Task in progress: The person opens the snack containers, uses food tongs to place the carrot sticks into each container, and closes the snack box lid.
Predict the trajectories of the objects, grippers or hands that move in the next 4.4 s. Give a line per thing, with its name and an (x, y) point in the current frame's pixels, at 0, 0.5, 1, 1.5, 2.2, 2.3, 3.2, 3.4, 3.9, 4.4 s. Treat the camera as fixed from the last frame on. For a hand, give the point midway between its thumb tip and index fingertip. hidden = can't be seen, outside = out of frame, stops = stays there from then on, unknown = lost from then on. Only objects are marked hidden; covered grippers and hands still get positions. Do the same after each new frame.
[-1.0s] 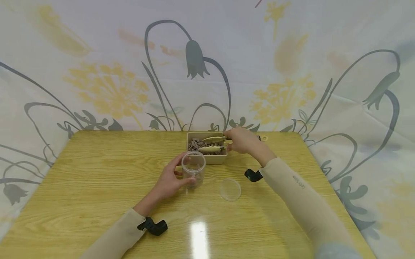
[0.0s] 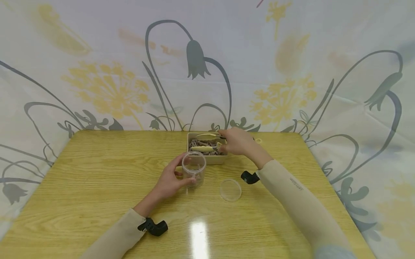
yellow-tipped food tongs: (220, 142) (216, 144) (218, 145) (225, 142) (222, 145) (222, 145) (226, 138) (227, 137) (228, 137) (228, 148)
bunch of purplish carrot sticks: hidden hidden hidden hidden hidden hidden (196, 134) (197, 131) (195, 125) (192, 138)
right hand: (219, 141) (216, 143) (218, 144) (224, 141) (221, 144) (221, 144) (229, 138) (230, 137) (231, 136) (232, 148)

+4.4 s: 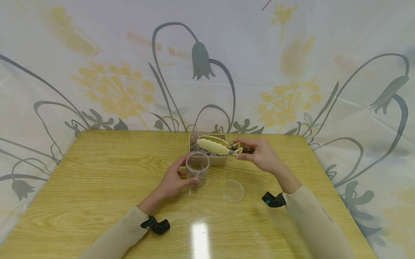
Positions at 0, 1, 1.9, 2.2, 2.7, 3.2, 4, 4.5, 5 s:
yellow-tipped food tongs: (231, 149) (232, 160) (233, 160) (233, 159) (235, 150) (233, 144) (226, 146) (225, 145) (226, 140)
bunch of purplish carrot sticks: (196, 139) (195, 153) (195, 163) hidden hidden hidden hidden hidden hidden
bunch of purplish carrot sticks: hidden hidden hidden hidden hidden hidden hidden (202, 147) (203, 137)
right hand: (235, 149) (235, 160) (237, 160) (238, 159) (239, 149) (236, 142) (226, 143) (224, 145) (228, 138)

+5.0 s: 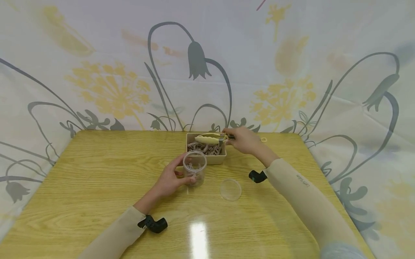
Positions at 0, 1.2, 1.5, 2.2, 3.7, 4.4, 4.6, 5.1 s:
yellow-tipped food tongs: (223, 139) (229, 137) (227, 147) (226, 153) (230, 146) (227, 145) (225, 145) (220, 145)
bunch of purplish carrot sticks: (200, 137) (196, 135) (194, 149) (193, 158) hidden hidden hidden hidden
right hand: (224, 137) (233, 136) (231, 146) (229, 152) (233, 145) (228, 142) (225, 141) (220, 142)

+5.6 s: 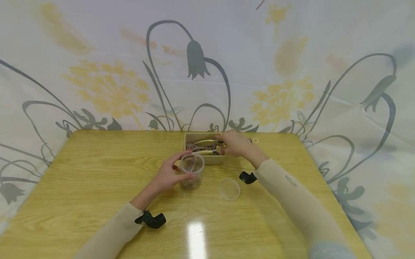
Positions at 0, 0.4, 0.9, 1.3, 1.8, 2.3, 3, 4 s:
yellow-tipped food tongs: (219, 147) (219, 147) (225, 143) (225, 143) (224, 137) (221, 149) (221, 154) (226, 143)
bunch of purplish carrot sticks: hidden (200, 148) (202, 142) (202, 141) (199, 134) (191, 148) (191, 154) (191, 160)
right hand: (218, 144) (218, 145) (226, 141) (228, 141) (228, 136) (224, 147) (223, 152) (229, 141)

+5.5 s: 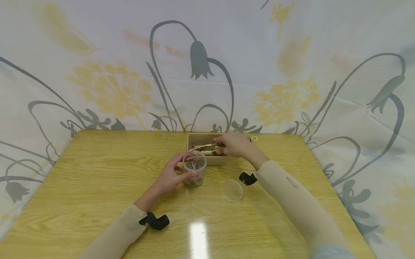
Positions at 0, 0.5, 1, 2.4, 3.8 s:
yellow-tipped food tongs: (217, 148) (223, 143) (226, 140) (226, 153) (225, 154)
bunch of purplish carrot sticks: (200, 149) (201, 144) (202, 138) (195, 150) (195, 159)
right hand: (216, 146) (223, 142) (228, 138) (230, 151) (228, 153)

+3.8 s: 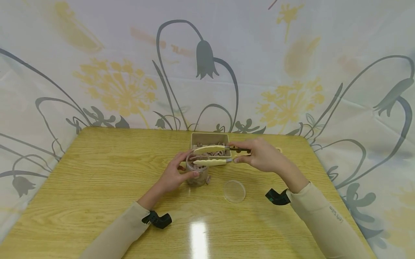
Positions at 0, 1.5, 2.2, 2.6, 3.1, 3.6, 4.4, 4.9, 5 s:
yellow-tipped food tongs: (229, 154) (233, 142) (227, 146) (229, 144) (232, 139) (233, 135) (232, 148) (231, 152) (231, 153)
bunch of purplish carrot sticks: hidden hidden (207, 147) (206, 146) (205, 141) (201, 134) (196, 147) (196, 152) (196, 153)
right hand: (232, 153) (233, 139) (226, 144) (229, 142) (236, 137) (238, 134) (236, 146) (235, 150) (235, 150)

